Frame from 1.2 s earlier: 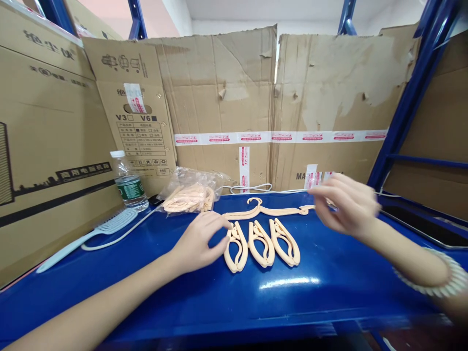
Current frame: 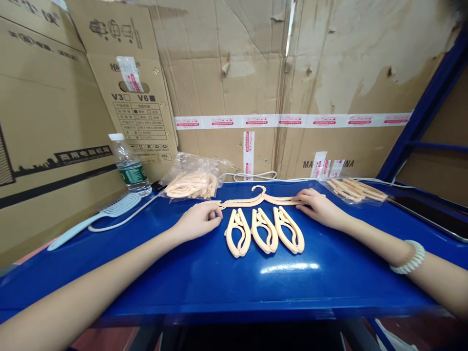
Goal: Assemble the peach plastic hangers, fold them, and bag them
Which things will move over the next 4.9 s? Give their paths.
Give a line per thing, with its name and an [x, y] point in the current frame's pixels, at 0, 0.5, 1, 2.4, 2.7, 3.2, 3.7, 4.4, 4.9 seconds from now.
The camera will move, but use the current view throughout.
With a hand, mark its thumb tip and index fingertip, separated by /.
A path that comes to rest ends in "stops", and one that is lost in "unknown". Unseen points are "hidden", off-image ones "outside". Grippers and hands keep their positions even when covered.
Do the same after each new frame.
peach folding hanger: [262, 198] [263, 199] [272, 179] [260, 186] [261, 186] [274, 242] [267, 239] [264, 252] [318, 221]
left hand: [219, 220]/[220, 222] [221, 217]/[223, 211] [228, 214]/[230, 208] [232, 209]/[229, 216] [231, 207]/[231, 209] [247, 219]/[238, 226] [252, 230]/[249, 230] [257, 238]/[253, 234] [246, 230]/[251, 219]
right hand: [297, 205]/[291, 204] [295, 205]/[294, 207] [306, 193]/[308, 195] [305, 197]/[296, 189] [300, 201]/[296, 189] [298, 204]/[303, 204] [288, 263]/[261, 232] [293, 272]/[266, 267] [317, 219]/[312, 222]

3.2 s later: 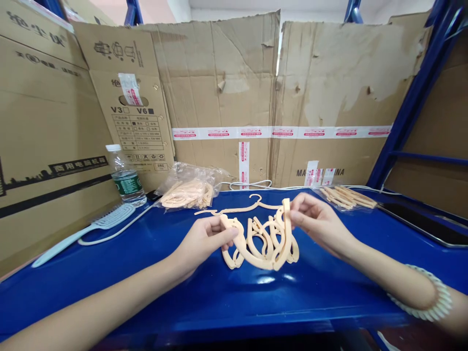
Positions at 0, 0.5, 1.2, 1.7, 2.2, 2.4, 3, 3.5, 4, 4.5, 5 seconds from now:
peach folding hanger: [232, 251] [232, 251] [232, 251] [232, 251] [237, 237] [233, 238] [227, 224] [228, 225] [224, 229] stops
peach folding hanger: [260, 241] [260, 241] [260, 241] [260, 241] [260, 241] [259, 240] [247, 226] stops
peach folding hanger: [288, 244] [288, 244] [288, 244] [288, 244] [288, 244] [283, 240] [268, 223] stops
peach folding hanger: [268, 253] [261, 251] [258, 265] [312, 230] [311, 240] [303, 234] [288, 222] [291, 224] [288, 227] stops
peach folding hanger: [258, 204] [258, 204] [258, 204] [258, 204] [258, 204] [258, 204] [258, 204] [258, 204] [258, 203] [257, 203] [263, 186]
left hand: [241, 230]/[233, 236] [247, 241]/[244, 240] [251, 248]/[248, 244] [241, 240]/[246, 229] [254, 301]/[265, 254] [261, 311]/[268, 257] [245, 274]/[252, 236] [245, 279]/[253, 240] [206, 210]/[209, 210] [197, 209]/[199, 206] [204, 210]/[206, 207]
right hand: [290, 214]/[295, 214] [281, 273]/[255, 242] [285, 282]/[260, 278] [309, 227]/[306, 231] [308, 241]/[300, 226] [297, 285]/[275, 238] [270, 272]/[254, 231] [272, 242]/[261, 218] [289, 206]/[281, 203] [286, 206]/[283, 207] [292, 196]/[293, 197]

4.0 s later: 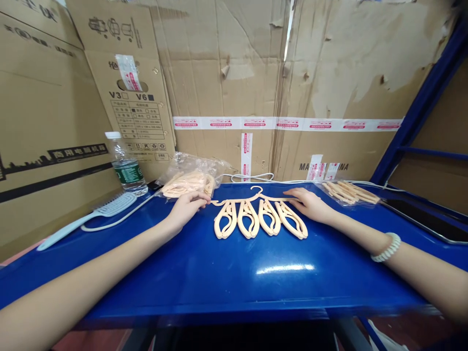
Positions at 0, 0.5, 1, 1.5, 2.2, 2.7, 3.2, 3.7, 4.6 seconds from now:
peach folding hanger: [260, 195] [258, 195] [265, 178] [264, 176] [251, 188] [250, 186] [256, 216] [259, 238] [266, 236]
left hand: [207, 201]/[210, 200] [198, 199]/[200, 196] [205, 200]/[207, 198] [221, 205]/[215, 190] [227, 208]/[226, 199] [229, 209]/[226, 199] [229, 207]/[222, 202] [247, 229]/[241, 222] [248, 228]/[244, 223]
right hand: [290, 200]/[282, 196] [287, 199]/[284, 200] [294, 189]/[295, 190] [298, 194]/[295, 194] [304, 199]/[298, 197] [294, 202]/[292, 184] [297, 196]/[300, 189] [277, 247]/[256, 234] [282, 249]/[256, 225]

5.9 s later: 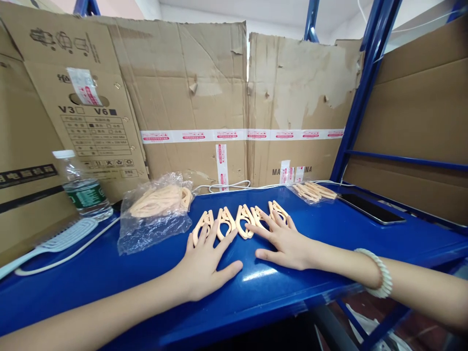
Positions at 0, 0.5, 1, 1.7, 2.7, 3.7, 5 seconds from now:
peach folding hanger: [203, 229] [203, 205] stops
peach folding hanger: [226, 224] [220, 202] stops
peach folding hanger: [245, 221] [239, 210] [234, 201] stops
peach folding hanger: [262, 219] [255, 209] [248, 200] stops
peach folding hanger: [279, 214] [269, 204] [259, 196] [259, 196] [263, 197] hidden hidden
clear plastic bag: [155, 214] [155, 214] [153, 212] [155, 217] [241, 260] [245, 256] [243, 254]
left hand: [240, 263]/[236, 229] [235, 217]/[229, 204] [175, 210]/[174, 197] [150, 217]/[157, 211] [234, 259]/[235, 262] [233, 263]/[240, 269] [236, 267]/[246, 261]

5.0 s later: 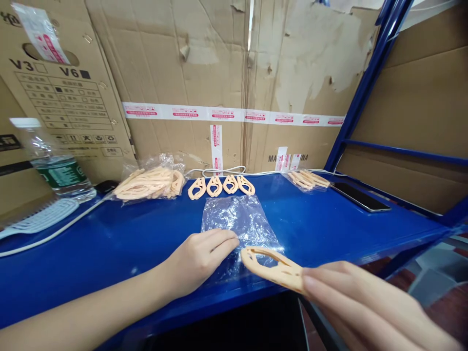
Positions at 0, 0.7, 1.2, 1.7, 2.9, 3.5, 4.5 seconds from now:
peach folding hanger: [246, 185] [246, 185] [245, 186] [269, 194] [228, 243] [216, 224] [213, 221]
left hand: [229, 250]/[240, 245] [234, 254]/[244, 247] [231, 250]/[238, 252] [229, 245]/[238, 250] stops

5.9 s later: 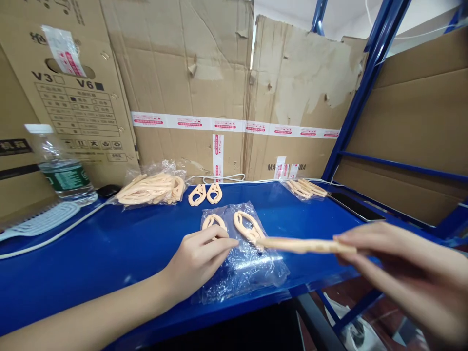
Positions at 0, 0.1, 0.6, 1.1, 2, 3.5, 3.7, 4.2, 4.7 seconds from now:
peach folding hanger: [214, 194] [214, 194] [214, 194] [214, 194] [224, 196] [216, 227] stops
peach folding hanger: [303, 246] [302, 285] [252, 232] [247, 226] stops
left hand: [229, 243]/[240, 245] [228, 242]/[240, 244] [229, 240]/[241, 240] [234, 255]/[245, 257] [230, 254]/[243, 257] [228, 240]/[238, 244] [228, 242]/[239, 246] [230, 248]/[241, 249] [229, 250]/[241, 249]
right hand: [345, 250]/[338, 242] [351, 290]/[336, 276] [274, 264]/[263, 261] [261, 256]/[264, 243] [239, 192]/[233, 193] [229, 273]/[218, 261] [229, 278]/[217, 260] [223, 186]/[215, 188] [210, 195]/[205, 194]

